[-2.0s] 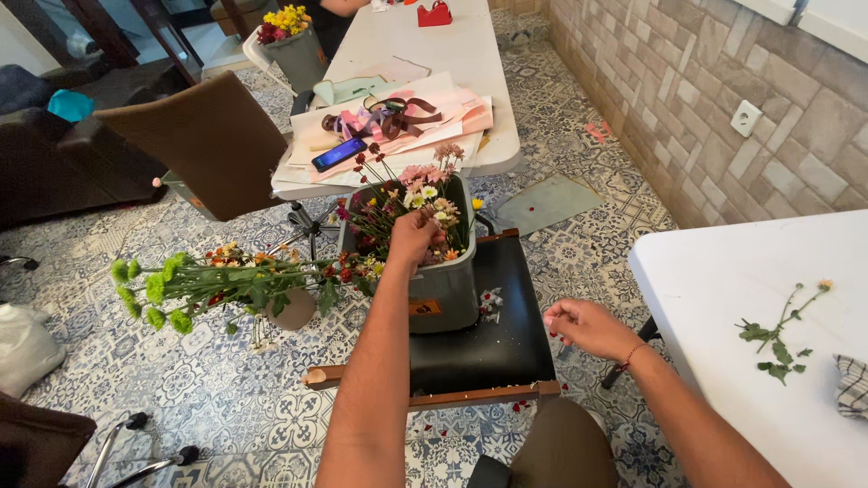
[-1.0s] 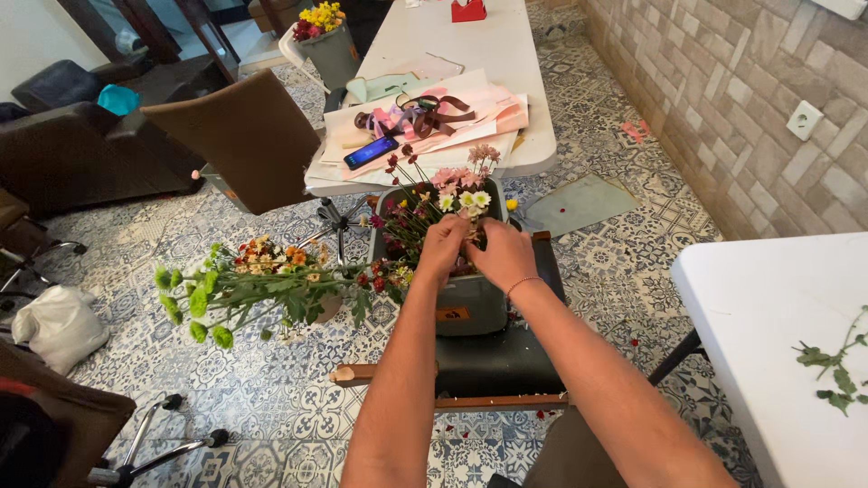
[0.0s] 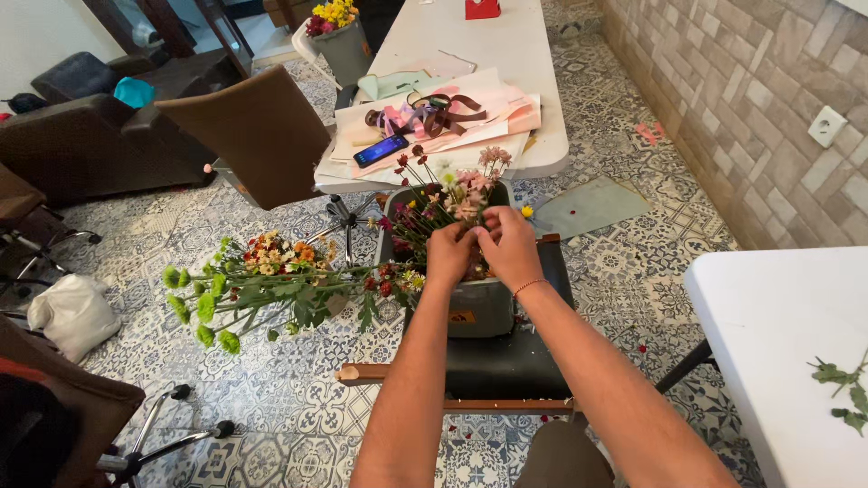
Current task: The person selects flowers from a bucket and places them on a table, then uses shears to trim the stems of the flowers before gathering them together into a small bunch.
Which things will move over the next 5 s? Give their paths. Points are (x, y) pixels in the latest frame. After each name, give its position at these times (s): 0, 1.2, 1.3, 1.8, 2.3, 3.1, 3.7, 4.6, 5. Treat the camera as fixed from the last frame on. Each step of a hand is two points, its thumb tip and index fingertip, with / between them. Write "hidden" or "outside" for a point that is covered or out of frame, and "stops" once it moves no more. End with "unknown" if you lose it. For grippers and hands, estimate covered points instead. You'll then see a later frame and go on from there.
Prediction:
white daisy stem: (461, 201) (427, 195) (430, 188) (433, 192) (446, 187) (444, 180) (586, 171) outside outside
left hand: (481, 230)/(480, 229) (450, 216)/(447, 211) (465, 222)/(458, 218) (462, 228)/(469, 222) (479, 237)/(476, 227) (484, 235)/(482, 224) (496, 229)/(497, 220) (806, 445)/(815, 433) outside
right hand: (479, 226)/(485, 213) (469, 240)/(474, 228) (471, 238)/(475, 229) (478, 231)/(482, 232) (487, 226)/(486, 231) (485, 220)/(484, 216) (550, 195)/(546, 195) outside outside

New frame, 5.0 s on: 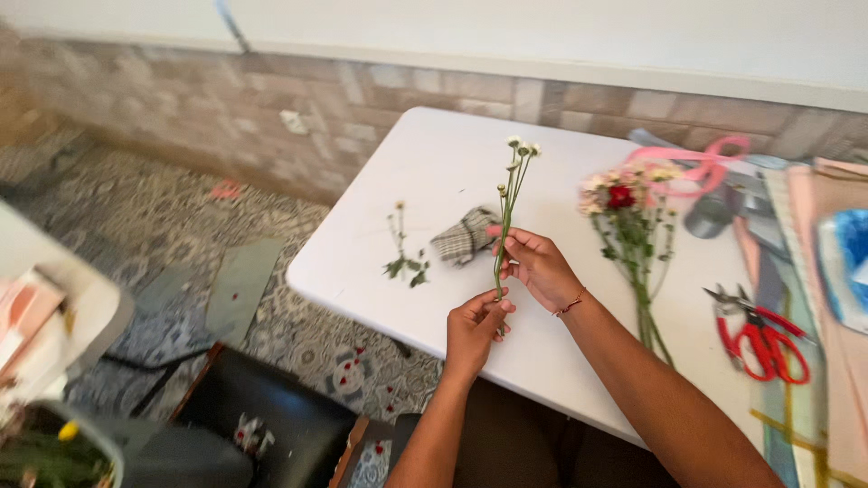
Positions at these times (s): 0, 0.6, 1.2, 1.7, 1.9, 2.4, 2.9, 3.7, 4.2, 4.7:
white daisy stem: (509, 214) (518, 225) (496, 225) (496, 223) (496, 223) (501, 222) (512, 224) (506, 223) (499, 220) (480, 216)
red-handled pruning shears: (746, 314) (746, 314) (710, 279) (701, 276) (699, 276) (697, 273) (695, 264) (689, 253) (596, 250) (535, 248)
left hand: (505, 301)/(505, 289) (525, 289)/(526, 280) (517, 286)/(512, 266) (517, 287)/(511, 268) (517, 287)/(512, 268) (520, 290)/(515, 270) (514, 288)/(515, 269) (514, 295)/(513, 268) (515, 294)/(512, 267) (508, 285)/(504, 262)
right hand: (505, 240)/(489, 232) (667, 261)/(661, 249) (727, 301)/(749, 281) (702, 305)/(736, 294) (700, 318)/(733, 292) (719, 284)/(736, 293) (720, 270)/(719, 276) (701, 264)/(703, 257) unknown

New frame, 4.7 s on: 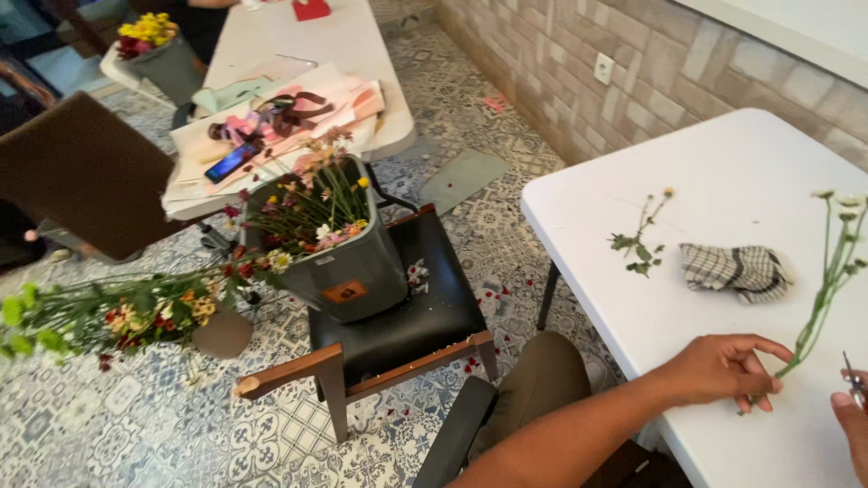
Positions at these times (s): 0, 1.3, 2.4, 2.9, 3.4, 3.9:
white daisy stem: (822, 296) (813, 295) (783, 302) stops
red-handled pruning shears: (854, 382) (821, 390) (815, 406) (811, 406) (806, 408) (803, 408)
right hand: (826, 386)/(832, 370) (811, 400)/(821, 371) (805, 413)/(814, 396) (802, 406)/(803, 395) (799, 405)/(798, 396) (801, 403)/(795, 395)

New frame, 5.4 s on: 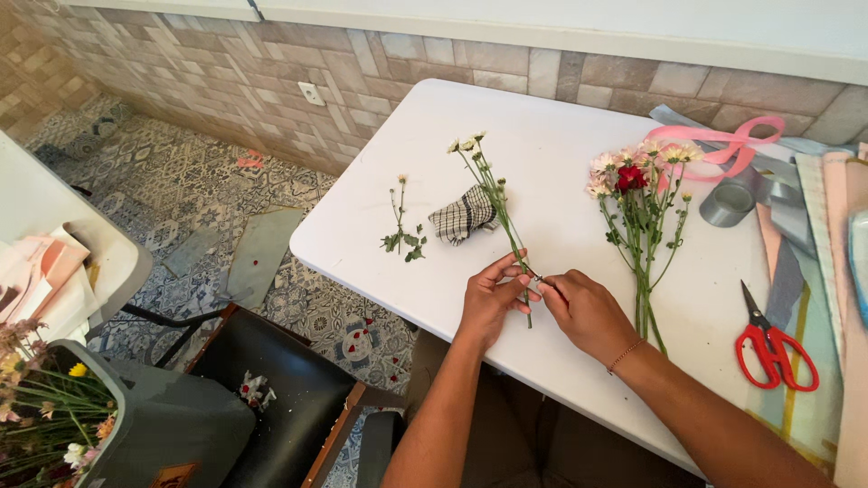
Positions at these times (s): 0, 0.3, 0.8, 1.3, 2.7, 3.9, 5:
white daisy stem: (502, 221) (502, 222) (510, 225) (515, 224) (643, 248) (634, 232) hidden
red-handled pruning shears: (545, 283) (548, 277) (700, 277) (705, 280) (736, 295) (736, 295) hidden
small flower bud sprig: hidden hidden (547, 270) (547, 270) (547, 270) (483, 259) (389, 202)
left hand: (527, 277)/(522, 251) (527, 278)/(523, 251) (522, 277)/(526, 252) (522, 274)/(529, 253) (553, 274)/(539, 275) (485, 283)/(481, 289) (411, 332)/(402, 306)
right hand: (544, 287)/(544, 284) (553, 280)/(549, 281) (682, 284)/(714, 280) (696, 292)/(728, 284) (654, 283)/(649, 289) (488, 273)/(489, 278) (380, 237)/(387, 234)

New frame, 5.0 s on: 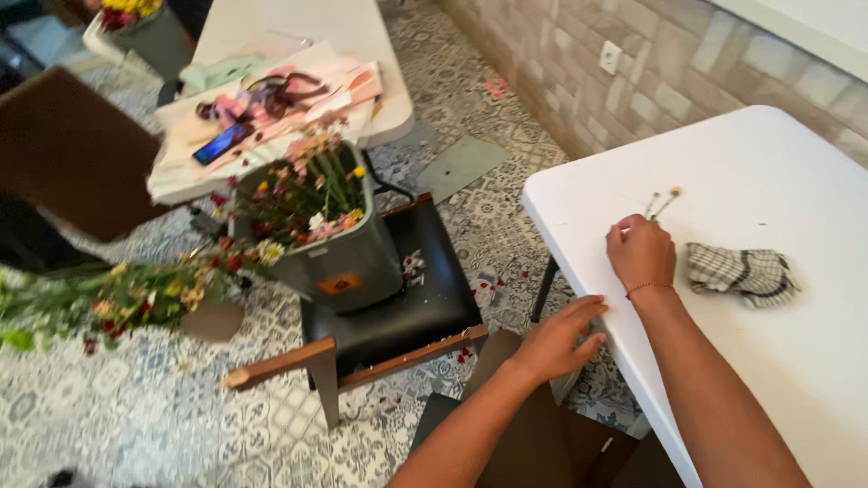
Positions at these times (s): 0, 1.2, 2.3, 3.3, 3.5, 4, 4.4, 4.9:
peach flower stem: hidden (329, 156) (329, 156) (311, 140) (295, 118) (340, 75) (409, 119) (464, 152)
left hand: (596, 335)/(603, 308) (464, 369)/(462, 361) (397, 247)/(401, 240) (336, 178)/(340, 191) (319, 156)/(328, 167) (346, 102)/(354, 96) (425, 148)/(429, 141) (484, 208)/(484, 187)
right hand: (614, 232)/(620, 234) (547, 266)/(543, 267) (597, 291)/(594, 286) (434, 239)/(432, 236) (421, 231)/(419, 226) (430, 214)/(429, 210) (444, 205)/(440, 205) (491, 226)/(485, 231)

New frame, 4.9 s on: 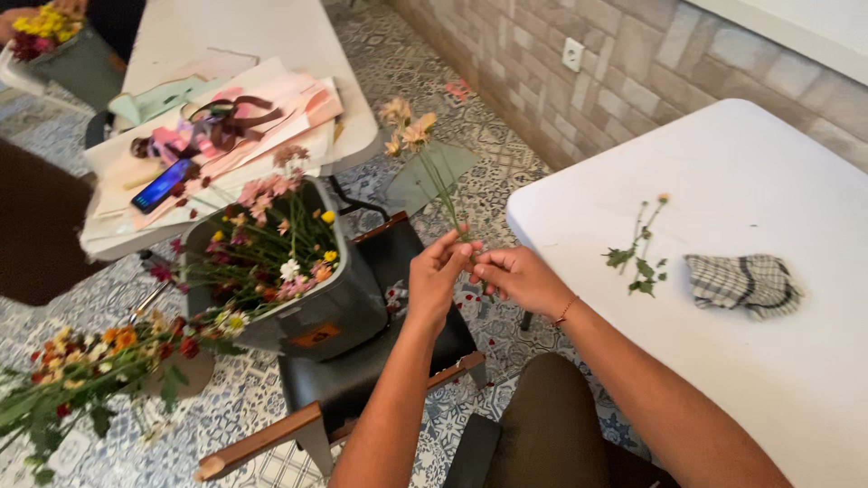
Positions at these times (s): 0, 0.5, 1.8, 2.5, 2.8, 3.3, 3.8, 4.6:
peach flower stem: (441, 190) (537, 206) outside outside outside outside outside outside
left hand: (469, 248)/(465, 224) (549, 271)/(542, 240) (810, 404)/(817, 397) (854, 449)/(867, 426) (853, 454)/(863, 424) outside/(862, 439) outside (848, 453)/outside
right hand: (478, 267)/(472, 271) (551, 285)/(543, 290) (866, 384)/(851, 369) outside outside outside outside outside

